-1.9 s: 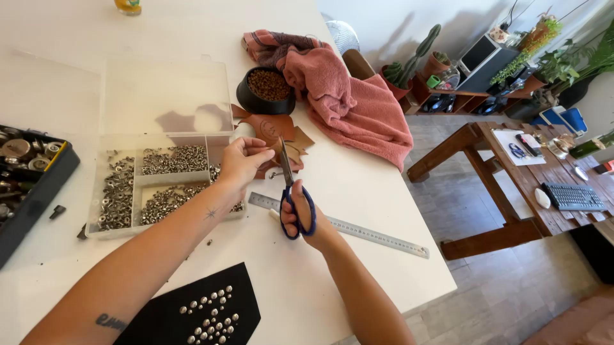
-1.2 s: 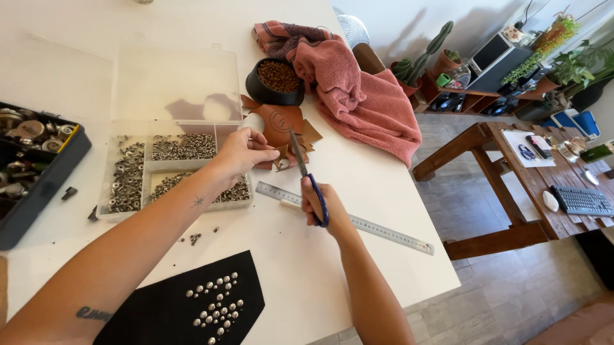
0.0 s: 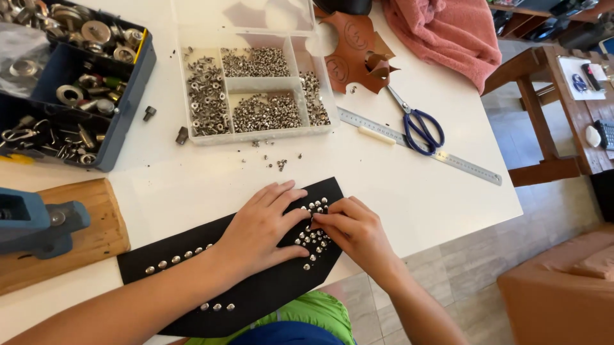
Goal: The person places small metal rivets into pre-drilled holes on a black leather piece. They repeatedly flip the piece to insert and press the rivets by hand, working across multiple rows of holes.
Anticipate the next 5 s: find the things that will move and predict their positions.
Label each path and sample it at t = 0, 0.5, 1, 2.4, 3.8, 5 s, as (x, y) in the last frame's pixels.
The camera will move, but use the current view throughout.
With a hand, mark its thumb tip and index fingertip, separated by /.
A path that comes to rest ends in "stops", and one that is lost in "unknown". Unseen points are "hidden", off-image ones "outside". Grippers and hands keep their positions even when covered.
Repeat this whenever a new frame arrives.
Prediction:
left hand: (307, 254)/(306, 213) (306, 255)/(304, 212) (306, 256)/(302, 211) (307, 253)/(311, 198) stops
right hand: (321, 220)/(317, 219) (314, 227)/(310, 230) (316, 230)/(321, 230) (317, 228)/(306, 228) (313, 227)/(314, 226) (308, 232)/(313, 231)

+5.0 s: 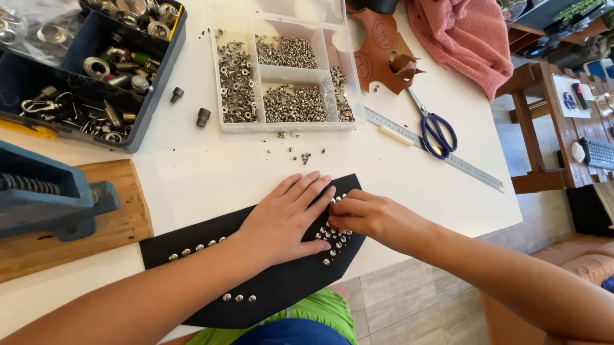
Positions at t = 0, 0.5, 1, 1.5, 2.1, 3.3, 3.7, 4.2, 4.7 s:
small brown leather scrap: hidden hidden (364, 194) (370, 160) (381, 150) stops
small silver rivet: hidden hidden hidden hidden hidden (306, 159) (343, 216) (339, 221) hidden
left hand: (327, 248)/(332, 192) (325, 247)/(333, 190) (325, 248)/(334, 193) (326, 248)/(337, 191) (329, 245)/(335, 194) (320, 249)/(326, 222) (323, 250)/(318, 240) (331, 250)/(324, 234) (334, 274)/(326, 224)
right hand: (335, 227)/(339, 226) (338, 220)/(340, 218) (366, 194)/(367, 191) (373, 168)/(375, 153) (344, 174)/(346, 173) (312, 155)/(311, 154) (346, 219)/(346, 215) (345, 224)/(343, 220) (341, 239)/(341, 225)

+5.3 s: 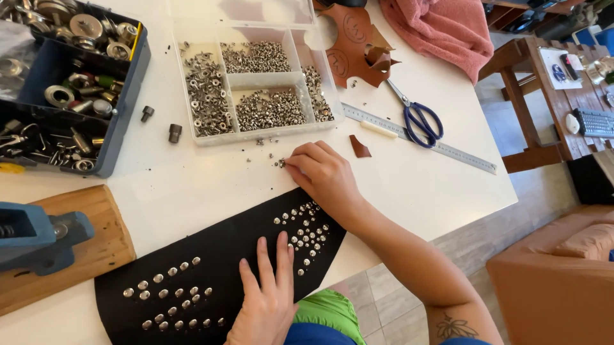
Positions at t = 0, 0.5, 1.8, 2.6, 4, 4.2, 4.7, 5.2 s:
small silver rivet: (284, 164) (325, 219) hidden hidden hidden hidden hidden hidden
left hand: (300, 300)/(293, 245) (290, 276)/(292, 237) stops
right hand: (287, 164)/(287, 162) (330, 222)/(329, 219) (313, 186)/(307, 175) (295, 165)/(297, 164) (321, 234)/(321, 230) (322, 231)/(324, 229) (322, 240)/(321, 234) (344, 207)/(337, 199)

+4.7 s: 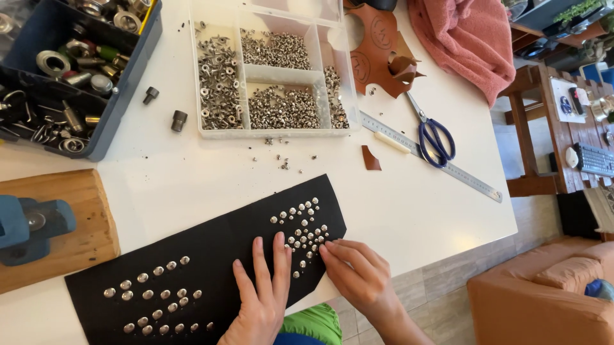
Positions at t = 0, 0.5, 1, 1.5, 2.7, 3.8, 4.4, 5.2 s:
right hand: (323, 256)/(323, 249) (349, 223)/(345, 214) (299, 170)/(300, 169) (325, 253)/(320, 252) (316, 266)/(316, 259) (323, 268)/(324, 270) (316, 269)/(319, 263) (303, 192)/(303, 181)

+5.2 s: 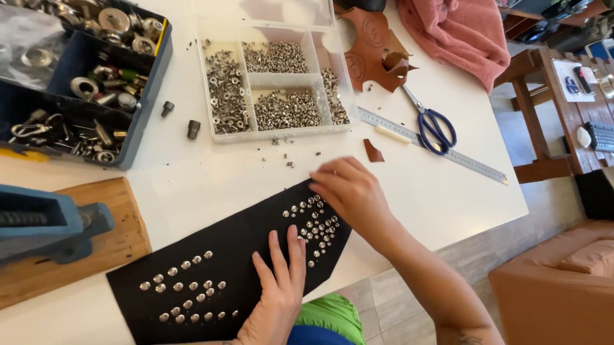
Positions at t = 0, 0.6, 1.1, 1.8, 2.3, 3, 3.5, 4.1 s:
black studded leather piece: (235, 266) (232, 264) (232, 266) (235, 262) (261, 265) (311, 272) (318, 235) (310, 238)
left hand: (298, 275)/(302, 237) (296, 276)/(304, 239) (297, 272)/(303, 237) (301, 275)/(305, 237) (318, 285)/(322, 253) (327, 313)/(330, 281) (268, 216)/(265, 212) (255, 209)/(252, 186)
right hand: (311, 185)/(310, 175) (321, 203)/(321, 205) (318, 264)/(321, 259) (310, 285)/(317, 265) (334, 300)/(342, 247) (417, 258)/(401, 245) (391, 222)/(392, 213) (296, 152)/(295, 156)

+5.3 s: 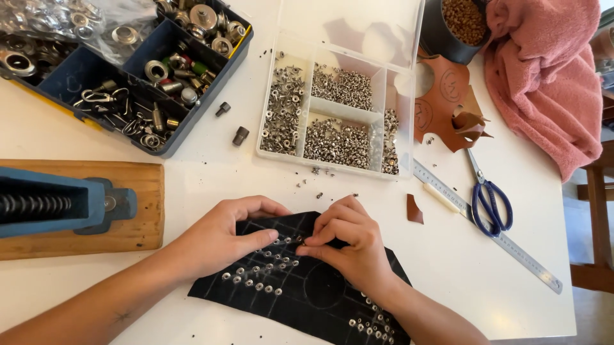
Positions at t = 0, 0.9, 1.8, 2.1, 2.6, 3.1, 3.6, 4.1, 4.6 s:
black studded leather piece: (307, 278) (312, 288) (304, 282) (304, 282) (305, 282) (304, 290) (311, 285) (305, 288) (305, 288)
small silver rivet: hidden (353, 196) (309, 241) stops
left hand: (276, 234)/(291, 219) (273, 242)/(287, 234) (275, 235)/(290, 221) (276, 237)/(292, 222) (281, 243)/(298, 231) (282, 249)/(302, 235) (273, 251)/(282, 226) stops
right hand: (297, 251)/(308, 246) (354, 209)/(357, 201) (311, 243)/(312, 238) (313, 243)/(314, 242) (311, 245)/(325, 237) (306, 250)/(314, 226) (316, 229)/(320, 210) (333, 172)/(329, 171) (321, 197)/(323, 194)

